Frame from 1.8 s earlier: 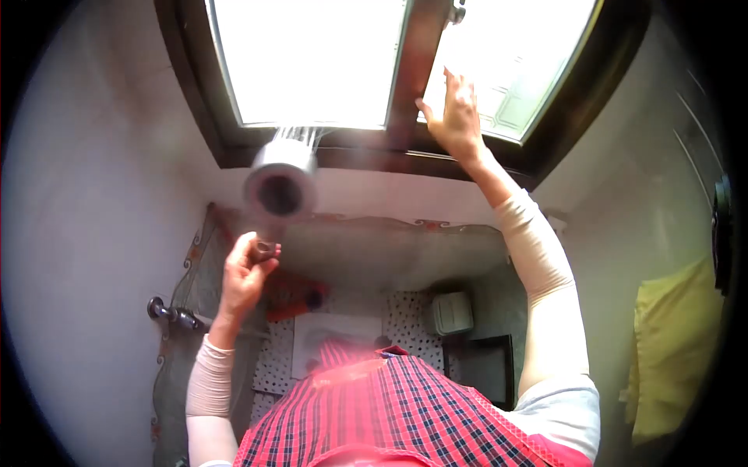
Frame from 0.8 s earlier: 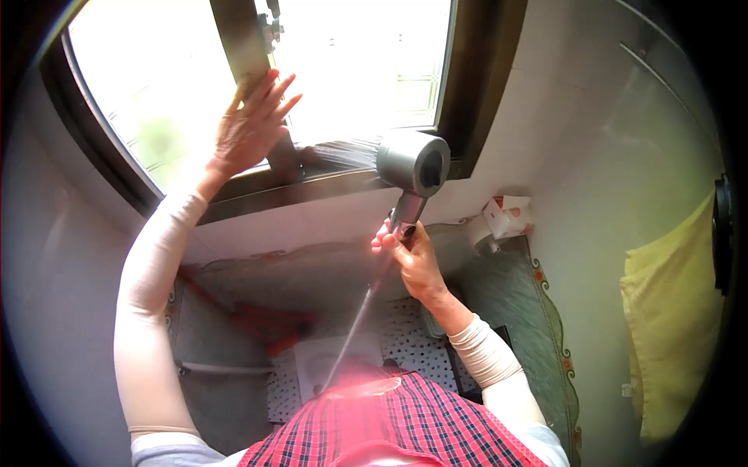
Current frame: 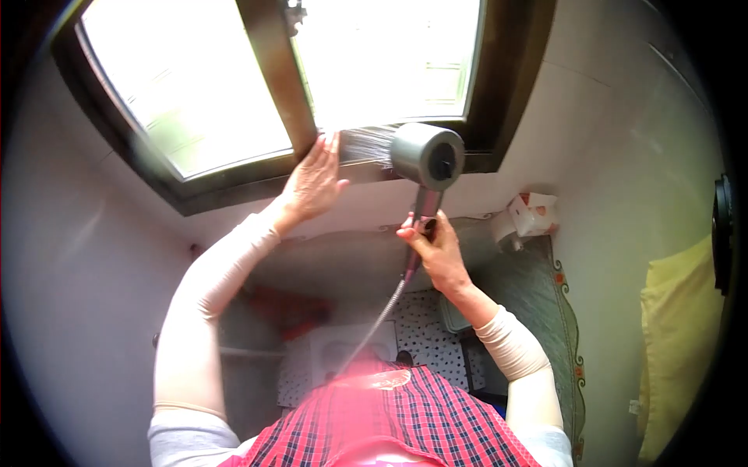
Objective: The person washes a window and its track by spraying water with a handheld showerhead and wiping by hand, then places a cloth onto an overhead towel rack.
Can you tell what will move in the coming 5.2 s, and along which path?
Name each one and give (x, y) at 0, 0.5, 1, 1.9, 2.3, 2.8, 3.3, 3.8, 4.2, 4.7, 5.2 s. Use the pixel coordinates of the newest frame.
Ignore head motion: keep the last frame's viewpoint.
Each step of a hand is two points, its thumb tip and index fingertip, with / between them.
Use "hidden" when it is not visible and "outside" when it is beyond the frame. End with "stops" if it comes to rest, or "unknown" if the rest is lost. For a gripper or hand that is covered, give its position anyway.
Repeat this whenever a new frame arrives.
gray handheld showerhead: (429, 175) (356, 175) outside outside hidden outside (391, 131) (442, 163) (471, 157) (469, 75) outside
left hand: (346, 182)/(338, 143) (232, 171)/(221, 136) (180, 33)/outside unknown
right hand: (405, 227)/(412, 221) (348, 232)/(350, 217) (227, 44)/(249, 37) (280, 68)/(297, 56) outside (185, 86)/(200, 68) (354, 191)/(365, 180) (411, 213)/(422, 209) (438, 205)/(449, 203) (430, 135)/(439, 130) outside

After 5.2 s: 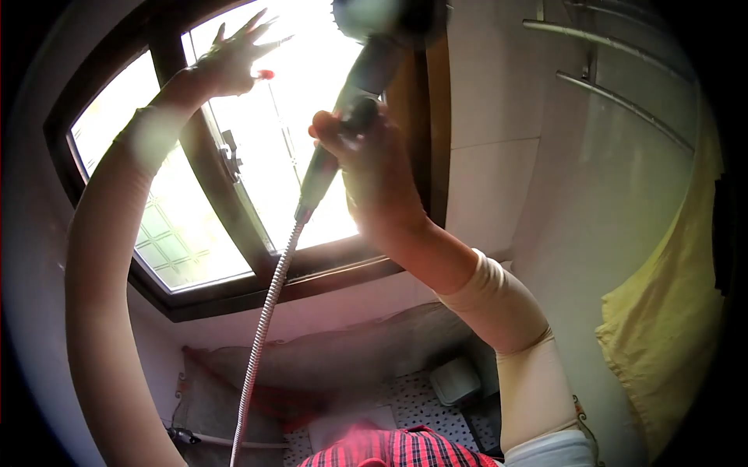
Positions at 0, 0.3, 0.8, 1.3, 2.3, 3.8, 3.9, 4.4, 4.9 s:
gray handheld showerhead: (379, 53) (459, 163) (414, 279) (429, 283) (396, 267) (330, 264) (325, 263) (293, 250) (287, 240)
sliding frosted window sash with brown frame: (286, 134) (286, 134) (324, 150) (310, 145) (263, 175) hidden hidden hidden hidden
left hand: (258, 71)/(285, 32) (343, 92)/(379, 75) (392, 170)/(415, 156) (353, 188)/(379, 162) (312, 245)/(300, 217) (326, 328)/(307, 299) (321, 325)/(304, 299) (297, 305)/(297, 293) (292, 295)/(283, 278)
right hand: (316, 118)/(331, 125) (401, 234)/(409, 228) (382, 322)/(386, 318) (393, 324)/(396, 321) (369, 312)/(374, 312) (311, 311)/(318, 312) (304, 311)/(313, 311) (351, 278)/(350, 256) (345, 286)/(334, 264)

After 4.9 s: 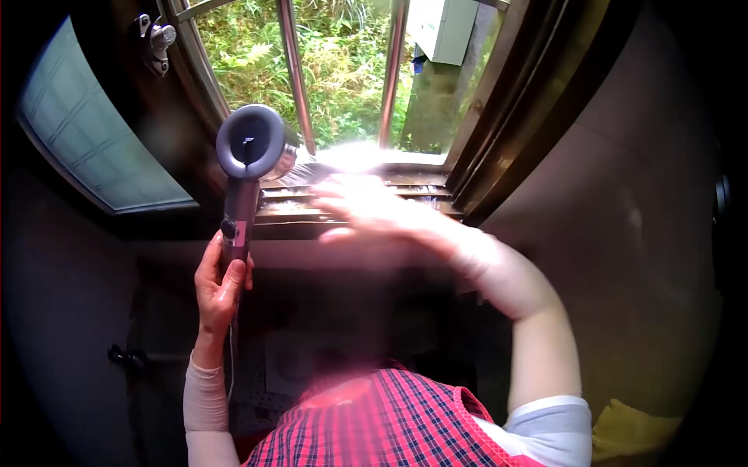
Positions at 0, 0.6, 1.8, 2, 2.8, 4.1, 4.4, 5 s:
gray handheld showerhead: (249, 166) (234, 153) hidden hidden hidden hidden hidden hidden
left hand: (240, 259)/(234, 225) (229, 253)/(222, 215) (59, 64)/(86, 21) (70, 62)/(92, 25) unknown
right hand: (325, 245)/(319, 203) (285, 204)/(289, 185) outside (193, 37)/(187, 4) unknown

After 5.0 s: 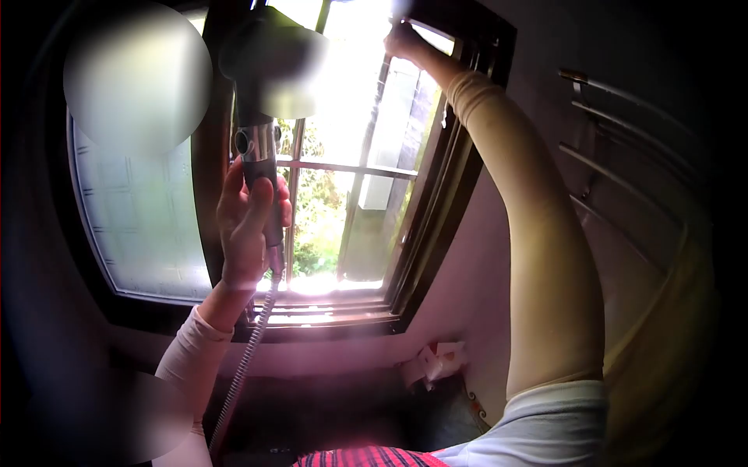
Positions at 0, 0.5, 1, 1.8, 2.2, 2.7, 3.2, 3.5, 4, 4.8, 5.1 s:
gray handheld showerhead: (259, 91) (263, 177) (272, 192) (292, 201) (274, 205) (285, 216) (275, 229) (282, 234) (313, 237) (272, 270) (265, 270)
left hand: (265, 181)/(265, 154) (256, 267)/(244, 228) (258, 282)/(248, 248) (276, 291)/(267, 259) (265, 293)/(252, 259) (271, 304)/(260, 274) (263, 310)/(252, 279) (269, 312)/(261, 285) (296, 315)/(296, 290) (261, 341)/(257, 315) (254, 344)/(249, 316)
right hand: (372, 49)/(381, 56) (358, 191)/(354, 159) (354, 197)/(355, 157) (374, 195)/(376, 184) (372, 202)/(370, 184) (317, 179)/(321, 169) (319, 198)/(315, 186) (420, 113)/(426, 114) (397, 236)/(402, 235) (324, 311)/(325, 308) (296, 302)/(301, 288)

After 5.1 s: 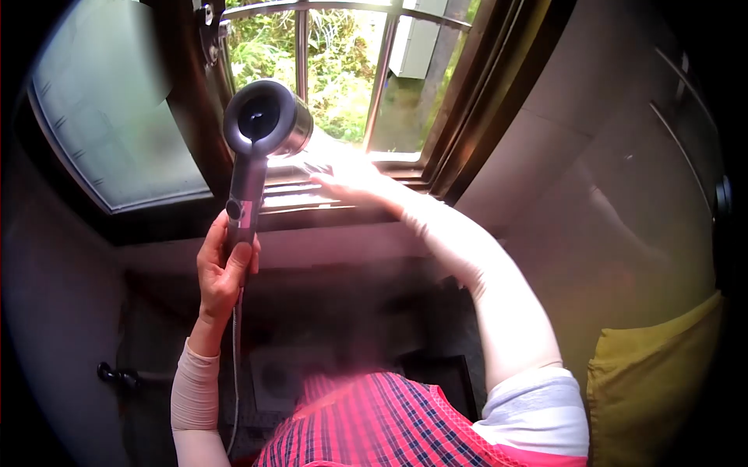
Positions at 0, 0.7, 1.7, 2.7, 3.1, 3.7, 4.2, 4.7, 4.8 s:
gray handheld showerhead: (259, 140) (270, 120) (260, 143) (240, 176) (252, 156) (257, 163) (266, 164) (273, 177) (278, 177)
left hand: (248, 243)/(242, 204) (253, 226)/(248, 187) (258, 233)/(251, 204) (248, 255)/(238, 232) (253, 247)/(239, 215) (256, 255)/(241, 220) (259, 251)/(248, 218) (266, 259)/(257, 228) (269, 257)/(261, 225)
right hand: (311, 179)/(318, 161) (357, 85)/(364, 93) (272, 194)/(285, 172) (318, 194)/(333, 194) (263, 188)/(267, 185) (318, 183)/(328, 170) (294, 201)/(293, 189) (292, 204)/(291, 188) (335, 203)/(335, 185)

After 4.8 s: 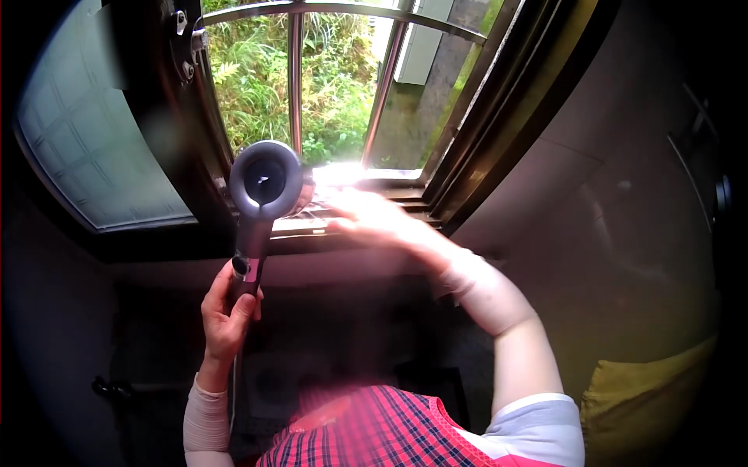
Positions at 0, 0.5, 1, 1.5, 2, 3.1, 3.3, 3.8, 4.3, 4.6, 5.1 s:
gray handheld showerhead: (263, 198) (297, 178) (329, 171) (313, 177) (335, 180) (292, 206) (291, 215) (362, 163) (307, 181) (290, 191) (279, 190)
left hand: (253, 294)/(244, 254) (277, 275)/(275, 238) (300, 269)/(299, 231) (288, 275)/(289, 238) (298, 279)/(303, 240) (270, 307)/(269, 266) (272, 316)/(271, 275) (316, 274)/(318, 233) (290, 258)/(287, 232) (286, 264)/(278, 242) (273, 261)/(270, 243)
right hand: (330, 223)/(329, 202) (344, 205)/(345, 199) (341, 200)/(351, 196) (384, 193)/(401, 183) (425, 201)/(432, 194) (388, 207)/(392, 201) (382, 204)/(391, 193) (447, 223)/(446, 215) (342, 277)/(355, 239) (383, 240)/(397, 221) (358, 246)/(372, 222)

